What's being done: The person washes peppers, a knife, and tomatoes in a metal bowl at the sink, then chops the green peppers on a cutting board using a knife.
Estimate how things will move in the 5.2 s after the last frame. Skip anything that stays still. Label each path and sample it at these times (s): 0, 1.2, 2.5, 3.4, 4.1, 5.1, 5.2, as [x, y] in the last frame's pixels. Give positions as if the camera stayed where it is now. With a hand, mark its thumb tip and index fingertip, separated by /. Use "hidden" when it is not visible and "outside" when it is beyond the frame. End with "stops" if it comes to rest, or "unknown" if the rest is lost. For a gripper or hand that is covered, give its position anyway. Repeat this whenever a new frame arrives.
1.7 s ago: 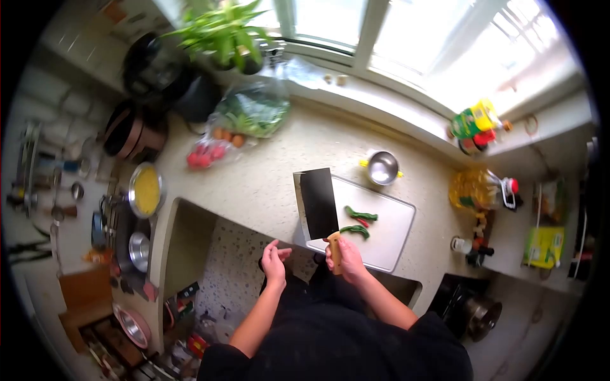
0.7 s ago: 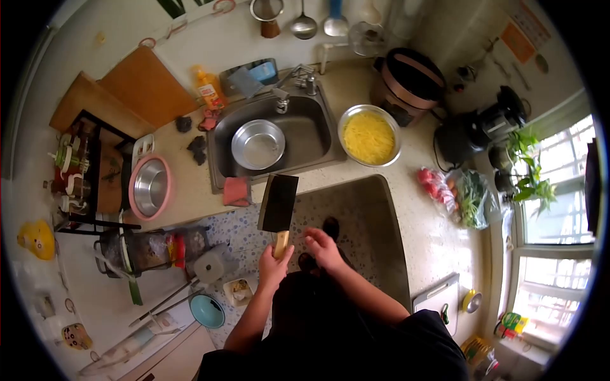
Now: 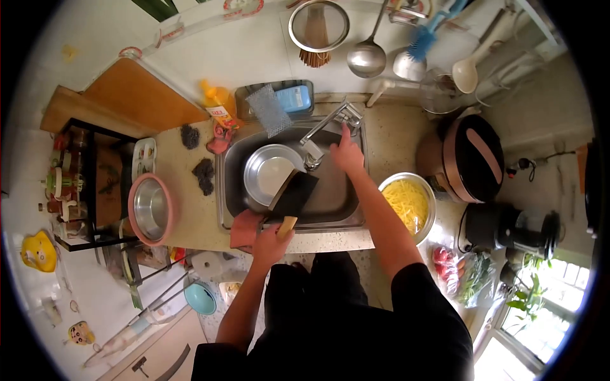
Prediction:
cleaver with wooden handle: [293, 199] [306, 175] [304, 179] [237, 203] [206, 205] stops
wide steel bowl: [273, 173] [273, 173] [273, 173] [273, 173] [275, 175] [273, 186] [269, 187]
left hand: [292, 232]/[284, 226] [297, 186]/[306, 194] [296, 206]/[286, 206] [234, 244]/[225, 233] [210, 237]/[202, 229] [237, 216]/[228, 192] [241, 218]/[234, 191]
right hand: [334, 145]/[346, 123] [316, 166]/[320, 148] [340, 164]/[335, 147] [331, 139]/[330, 120] [293, 192]/[303, 191] [284, 217]/[286, 223] [279, 217]/[281, 224]

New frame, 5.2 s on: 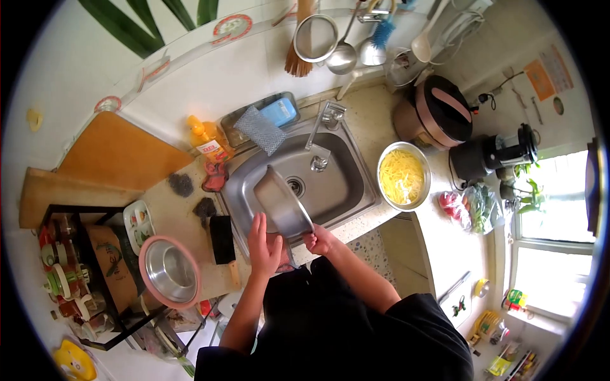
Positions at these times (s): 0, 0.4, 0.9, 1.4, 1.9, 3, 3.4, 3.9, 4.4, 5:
wide steel bowl: [283, 202] [285, 215] [368, 243] [453, 257] [455, 259] [474, 254] stops
clear plastic bag: [455, 207] [455, 207] [455, 207] [455, 207] [455, 207] [481, 206] [504, 210] stops
brown egg: hidden hidden hidden [472, 203] [472, 203] [472, 203] [466, 197] [460, 199] [473, 197] [467, 199]
left hand: [279, 237]/[263, 215] [263, 244]/[247, 232] [344, 268]/[336, 258] [441, 261]/[435, 246] [450, 232]/[449, 217] [451, 206]/[453, 197] [461, 203]/[465, 194] [458, 202]/[461, 196] [471, 201]/[474, 195] [465, 203]/[470, 196]
right hand: [303, 226]/[309, 230] [315, 232]/[312, 235] [395, 263]/[393, 257] [447, 281]/[448, 275] [451, 280]/[451, 278] [469, 211]/[472, 204] [461, 206]/[465, 199] [462, 207]/[465, 204] stops

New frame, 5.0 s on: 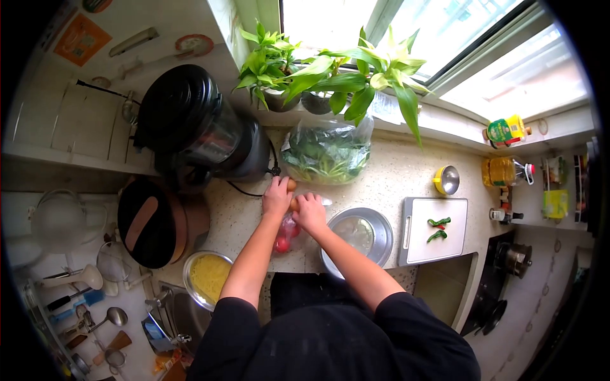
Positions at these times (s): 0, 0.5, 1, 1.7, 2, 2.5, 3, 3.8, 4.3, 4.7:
clear plastic bag: [289, 231] [289, 231] [289, 231] [289, 231] [289, 231] [277, 223] [281, 226] [283, 250] [278, 246] [280, 260]
brown egg: [291, 185] [286, 181] [310, 155] stops
brown egg: [295, 204] [298, 196] [332, 153] [327, 152] [330, 149] [329, 136] stops
left hand: [292, 193]/[288, 178] [291, 186]/[281, 178] [319, 160]/[305, 156] [300, 179]/[295, 167] [269, 222]/[265, 210] [283, 249]/[265, 231] [275, 245]/[260, 230] [246, 245]/[251, 239] [245, 269]/[228, 254] [268, 258]/[265, 250]
right hand: [297, 212]/[298, 200] [299, 204]/[305, 190] [333, 161]/[340, 150] [329, 162]/[335, 145] [333, 160]/[339, 142] [293, 213]/[293, 197] [292, 222]/[295, 220] [302, 241]/[289, 230] [297, 257]/[288, 251] [300, 275]/[292, 257]

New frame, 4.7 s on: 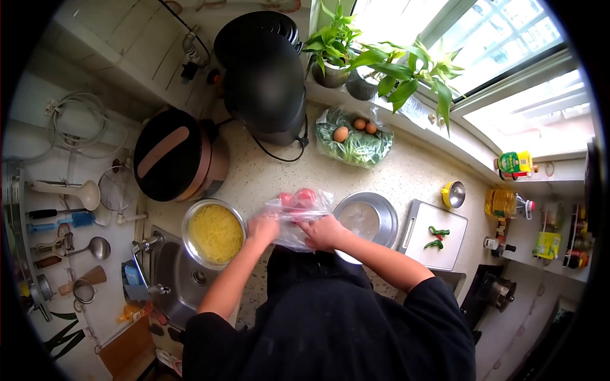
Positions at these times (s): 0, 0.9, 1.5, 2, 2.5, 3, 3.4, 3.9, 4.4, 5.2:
clear plastic bag: [295, 217] [293, 208] [301, 210] [297, 209] [295, 207] [313, 199] [316, 203] [295, 210] [298, 204] [288, 195]
red tomato: hidden [293, 219] [360, 219] [358, 214] [360, 221] stops
red tomato: hidden [273, 217] [272, 214] [271, 216] [277, 216] [325, 226] [370, 227] [367, 222] [372, 215] [372, 215]
red tomato: [284, 200] [284, 200] [284, 200] [284, 200] [284, 200] [284, 200] [284, 200] [285, 201] [286, 202] [275, 208]
left hand: [279, 219]/[277, 212] [272, 225]/[270, 206] [277, 224]/[273, 206] [271, 228]/[271, 206] [284, 229]/[279, 208] [341, 240]/[329, 219] [323, 221]/[315, 220] [288, 207]/[285, 197] [291, 209]/[286, 194] [256, 209]/[278, 192]
right hand: [308, 241]/[303, 222] [298, 226]/[296, 216] [358, 228]/[367, 214] [355, 219]/[365, 203] [301, 233]/[301, 208] [338, 238]/[341, 218] [375, 233]/[384, 221] [371, 226]/[380, 211] [300, 215]/[296, 203] [295, 203]/[293, 199]

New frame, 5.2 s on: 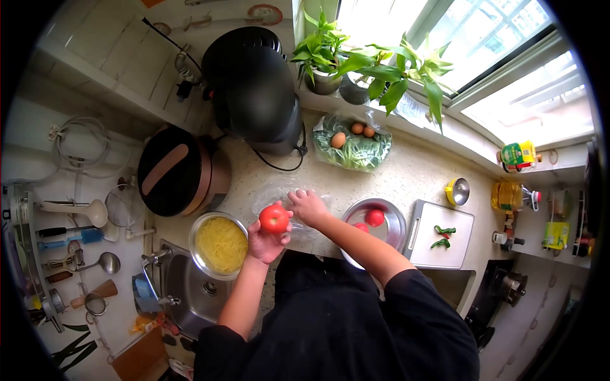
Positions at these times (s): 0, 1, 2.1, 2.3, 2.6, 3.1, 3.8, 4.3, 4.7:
clear plastic bag: [289, 204] [292, 174] [316, 189] stops
red tomato: [274, 219] [273, 192] [295, 201] [306, 208] [311, 214] [314, 219] [348, 235] [369, 226] [371, 229]
red tomato: hidden [311, 190] [377, 237] [375, 238] [376, 237] [368, 238] [386, 238] [404, 250] [409, 246]
left hand: [255, 221]/[277, 202] [264, 189]/[273, 186] [287, 203]/[290, 192] [299, 209]/[302, 196] [303, 215]/[309, 203] [306, 228]/[309, 204] [350, 246]/[352, 220] [364, 229]/[371, 221] [370, 233]/[375, 218]
right hand: [296, 212]/[295, 208] [306, 200]/[311, 182] [374, 246]/[384, 231] [373, 247]/[382, 232] [372, 243]/[389, 221] [365, 243]/[376, 217] [399, 240]/[383, 229] [419, 251]/[401, 240] [420, 247]/[409, 235]

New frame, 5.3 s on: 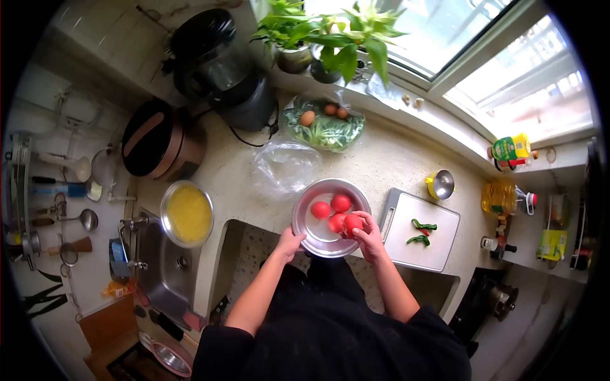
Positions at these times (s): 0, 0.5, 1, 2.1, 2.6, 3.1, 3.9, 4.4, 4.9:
wide steel bowl: [331, 217] [247, 263] [182, 308] [178, 267] [181, 267] [163, 272] stops
red tomato: [337, 223] [287, 243] [222, 277] [223, 250] hidden hidden hidden hidden hidden
red tomato: [340, 203] [254, 237] [182, 290] hidden hidden hidden hidden hidden hidden
red tomato: [320, 210] [222, 268] [167, 320] [167, 271] [172, 268] [158, 272] stops
red tomato: [353, 224] [238, 273] [175, 294] [146, 245] [171, 265] [167, 268] [164, 269] stops
left hand: [306, 234]/[304, 226] [232, 294]/[231, 287] [189, 334]/[187, 329] [182, 286]/[182, 282] [186, 285]/[186, 282] [166, 282]/[164, 280] [155, 262]/[158, 257] [157, 264]/[160, 258] [151, 264]/[154, 259]
right hand: [354, 230]/[354, 213] [243, 284]/[238, 259] [174, 301]/[170, 279] [147, 251]/[139, 233] [164, 254]/[164, 256] [160, 256]/[159, 258] [157, 259]/[159, 257] [158, 266]/[156, 262] [156, 266]/[156, 261]

